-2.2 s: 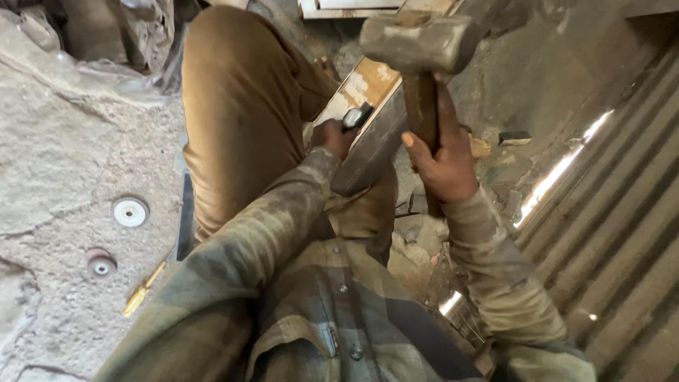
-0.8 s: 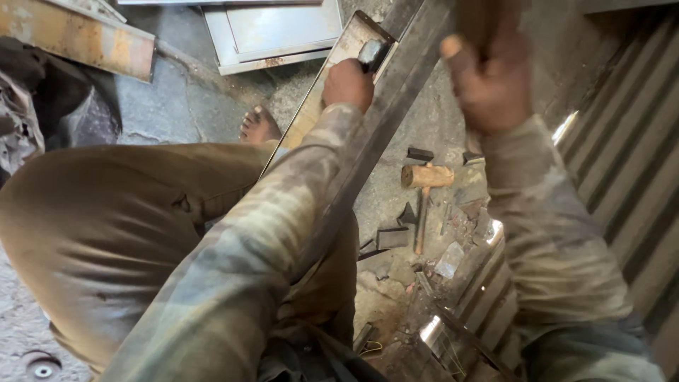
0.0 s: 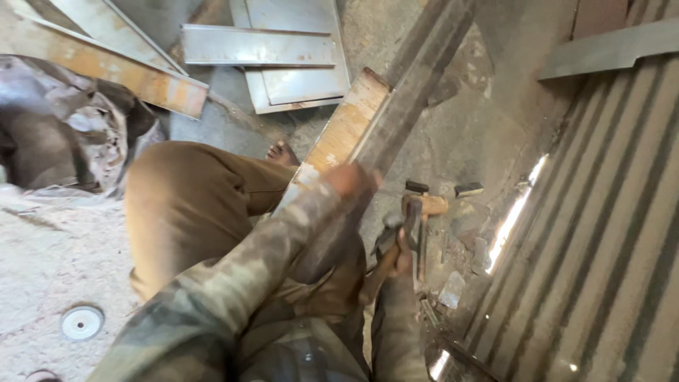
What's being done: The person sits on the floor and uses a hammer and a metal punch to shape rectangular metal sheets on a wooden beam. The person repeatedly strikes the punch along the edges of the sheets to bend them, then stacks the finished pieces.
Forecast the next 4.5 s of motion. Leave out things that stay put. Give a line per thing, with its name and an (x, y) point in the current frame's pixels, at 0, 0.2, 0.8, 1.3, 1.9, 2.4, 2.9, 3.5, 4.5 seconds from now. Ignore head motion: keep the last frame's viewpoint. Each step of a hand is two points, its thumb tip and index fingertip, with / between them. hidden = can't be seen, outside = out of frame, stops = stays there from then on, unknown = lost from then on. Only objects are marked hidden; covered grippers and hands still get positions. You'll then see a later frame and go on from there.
steel-headed hammer with wooden handle: (385, 260) (377, 282) (375, 282) (371, 289) (372, 281) (360, 258) (406, 244) (469, 65) (416, 258)
flat-bladed metal punch: (386, 236) (371, 266) (363, 288) (357, 298) (366, 263) (331, 235) (325, 180) (376, 98) hidden
narrow rusty orange metal sheet: (337, 138) (335, 147) (151, 38) stops
narrow pale silver metal sheet: (258, 47) (258, 47) (259, 50) (259, 45) (340, 149) (331, 141) stops
left hand: (371, 184)/(357, 186) (326, 149)/(308, 145) (225, 41)/(212, 49) (277, 51)/(262, 50) (325, 162)/(306, 137) (335, 249)/(319, 239) (338, 185)/(328, 178) (383, 108)/(370, 112) (337, 231)/(322, 216)
right hand: (404, 229)/(394, 234) (388, 261)/(375, 263) (375, 278)/(362, 273) (373, 283)/(359, 284) (382, 262)/(366, 266) (364, 243)/(358, 237) (400, 247)/(403, 237) (435, 84)/(470, 35) (403, 264)/(425, 238)

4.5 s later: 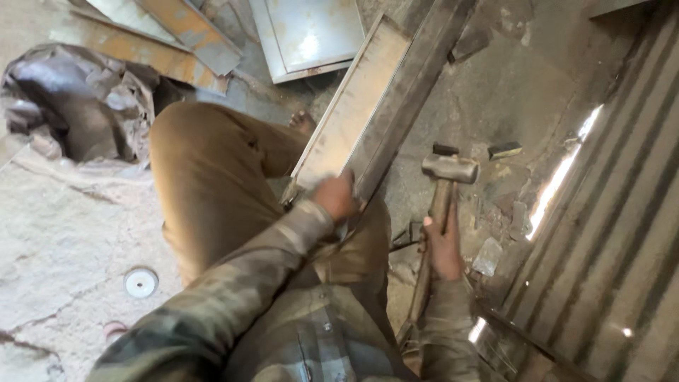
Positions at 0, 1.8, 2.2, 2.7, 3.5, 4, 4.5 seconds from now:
steel-headed hammer with wooden handle: (439, 212) (373, 177) (415, 110) (414, 87) (493, 31) (456, 55) (416, 208)
flat-bladed metal punch: hidden (336, 164) (349, 143) (358, 125) (387, 75) (398, 51) (407, 187)
left hand: (359, 190)/(344, 177) (344, 170)/(337, 168) (352, 150)/(346, 147) (360, 134)/(351, 136) (389, 83)/(380, 86) (401, 65)/(389, 69) (394, 151)/(379, 149)
right hand: (425, 217)/(449, 193) (378, 188)/(374, 155) (400, 133)/(434, 74) (402, 107)/(418, 53) (478, 17)/outside (447, 74)/(460, 45) (424, 190)/(410, 194)

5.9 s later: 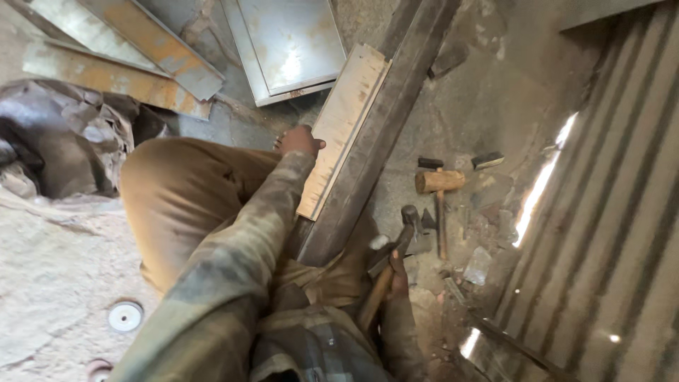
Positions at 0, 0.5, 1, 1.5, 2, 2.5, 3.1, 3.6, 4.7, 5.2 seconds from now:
steel-headed hammer with wooden handle: (389, 265) (379, 199) (390, 200) (349, 187) (376, 121) (417, 49) (423, 84) (413, 228) (388, 269) (387, 258)
flat-bladed metal punch: (379, 254) (357, 183) (326, 179) (323, 180) (345, 141) (370, 86) (374, 74) (402, 216) (379, 263) (383, 244)
wide metal sheet with raised flange: (290, 40) (290, 40) (290, 40) (290, 40) (290, 40) (290, 40) (290, 40) (290, 40) (291, 17) (282, 101)
left hand: (324, 144)/(309, 136) (364, 198)/(357, 190) (329, 191)/(323, 187) (327, 192)/(318, 189) (346, 151)/(339, 151) (367, 103)/(362, 106) (376, 89)/(364, 90) (364, 142)/(363, 139) (298, 51)/(294, 52) (260, 160)/(262, 153)
right hand: (395, 251)/(387, 247) (383, 187)/(377, 177) (376, 209)/(381, 197) (349, 207)/(341, 165) (366, 146)/(365, 89) (393, 71)/(418, 12) (413, 103)/(427, 78) (419, 208)/(413, 205) (391, 255)/(381, 254) (397, 248)/(387, 242)

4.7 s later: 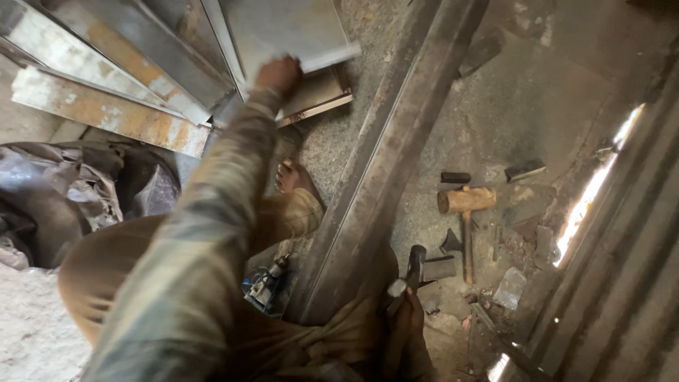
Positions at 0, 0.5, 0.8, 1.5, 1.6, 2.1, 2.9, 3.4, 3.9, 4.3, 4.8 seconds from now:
steel-headed hammer with wooden handle: (406, 302) (404, 295) (413, 328) (415, 306) (418, 305) (393, 311) (393, 256) (416, 313) (397, 314) (423, 268) (388, 261)
flat-bladed metal punch: (397, 296) (400, 280) (411, 309) (396, 298) (398, 305) (363, 305) (326, 231) (315, 210) (335, 221) (334, 234) (346, 212)
wide metal sheet with raised flange: (284, 32) (275, 146) (264, 175) (300, 190) (289, 186) (283, 193) (288, 169) stops
left hand: (297, 65)/(293, 64) (250, 230)/(251, 222) (232, 257)/(245, 254) (260, 281)/(267, 277) (250, 285)/(260, 281) (268, 308)/(280, 275) (330, 242)/(322, 220) (318, 216)/(305, 206) (332, 237)/(323, 223) (334, 256)/(326, 243) (341, 225)/(338, 221)
right hand: (410, 287)/(398, 286) (416, 285)/(405, 277) (430, 306)/(414, 302) (420, 294)/(409, 283) (421, 303)/(410, 288) (387, 301)/(382, 278) (377, 257)/(389, 231) (392, 331)/(403, 305) (379, 332)/(390, 308) (369, 308)/(381, 285) (373, 301)/(401, 228)

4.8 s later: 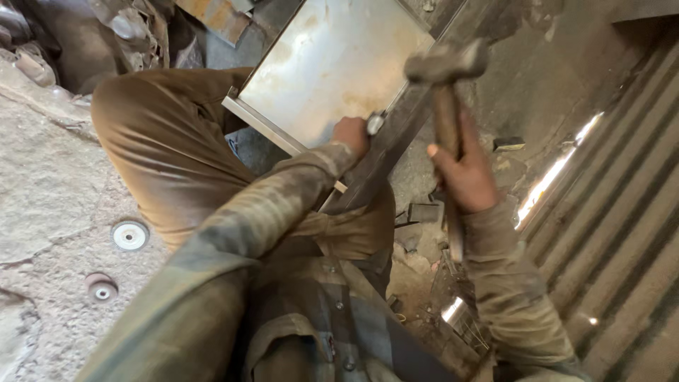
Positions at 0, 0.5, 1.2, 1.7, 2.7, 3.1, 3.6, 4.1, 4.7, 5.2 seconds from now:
steel-headed hammer with wooden handle: (448, 122) (416, 119) (491, 25) (491, 56) (405, 237) (411, 254) (426, 210) (354, 114) (407, 119) (553, 117)
flat-bladed metal punch: (375, 124) (369, 113) (406, 71) (425, 43) (395, 222) (402, 236) (397, 208) (324, 118) (338, 124) (359, 135)
wide metal sheet with raised flange: (331, 69) (331, 69) (331, 69) (331, 69) (331, 51) (293, 53) (303, 75) (299, 62) (294, 59) (294, 59)
left hand: (368, 135)/(364, 132) (374, 126)/(363, 125) (407, 81)/(395, 83) (423, 63)/(410, 64) (296, 114)/(287, 112) outside (225, 10)/outside (246, 53)/(244, 5) (345, 136)/(337, 127) (359, 146)/(350, 143)
right hand: (430, 151)/(462, 99) (413, 137)/(423, 90) (484, 48)/outside (478, 77)/(493, 49) (412, 223)/(403, 215) (420, 238)/(411, 234) (420, 206)/(418, 199) (342, 114)/(347, 102) (386, 124)/(407, 99) (493, 151)/(522, 119)

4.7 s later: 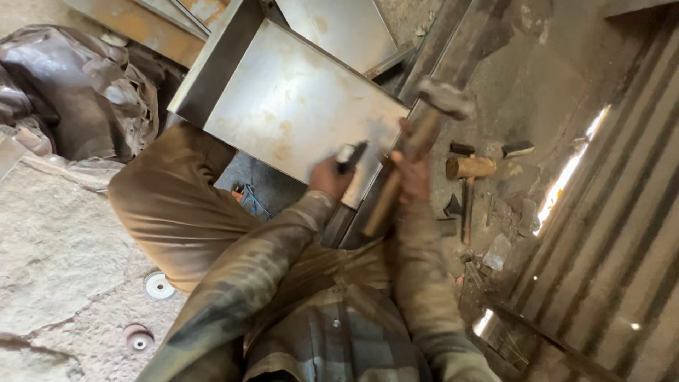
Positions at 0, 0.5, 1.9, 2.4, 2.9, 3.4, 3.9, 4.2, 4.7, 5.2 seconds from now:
steel-headed hammer with wooden handle: (416, 149) (562, 156) (429, 161) (422, 207) (448, 261) (446, 266) (450, 226) (421, 202) (438, 204) (462, 179)
flat-bladed metal punch: (348, 157) (370, 165) (372, 133) (408, 193) (441, 238) (436, 244) (421, 220) (401, 177) (366, 179) (365, 176)
wide metal sheet with raised flange: (302, 109) (302, 109) (302, 109) (299, 107) (353, 104) (341, 103) (350, 108) (341, 115) stops
left hand: (356, 168)/(347, 160) (372, 176)/(362, 173) (394, 146)/(385, 153) (300, 171)/(270, 167) (274, 71)/(287, 45) (275, 72)/(274, 50) (302, 109)/(285, 50) (392, 203)/(387, 167) (362, 191)/(357, 184) (368, 191)/(356, 190)
right hand: (396, 157)/(413, 129) (507, 192)/(531, 157) (419, 153)/(431, 144) (427, 197)/(417, 189) (458, 246)/(454, 235) (457, 250)/(459, 237) (446, 221)/(449, 213) (427, 186)/(425, 173) (425, 212)/(428, 199) (421, 211)/(430, 192)

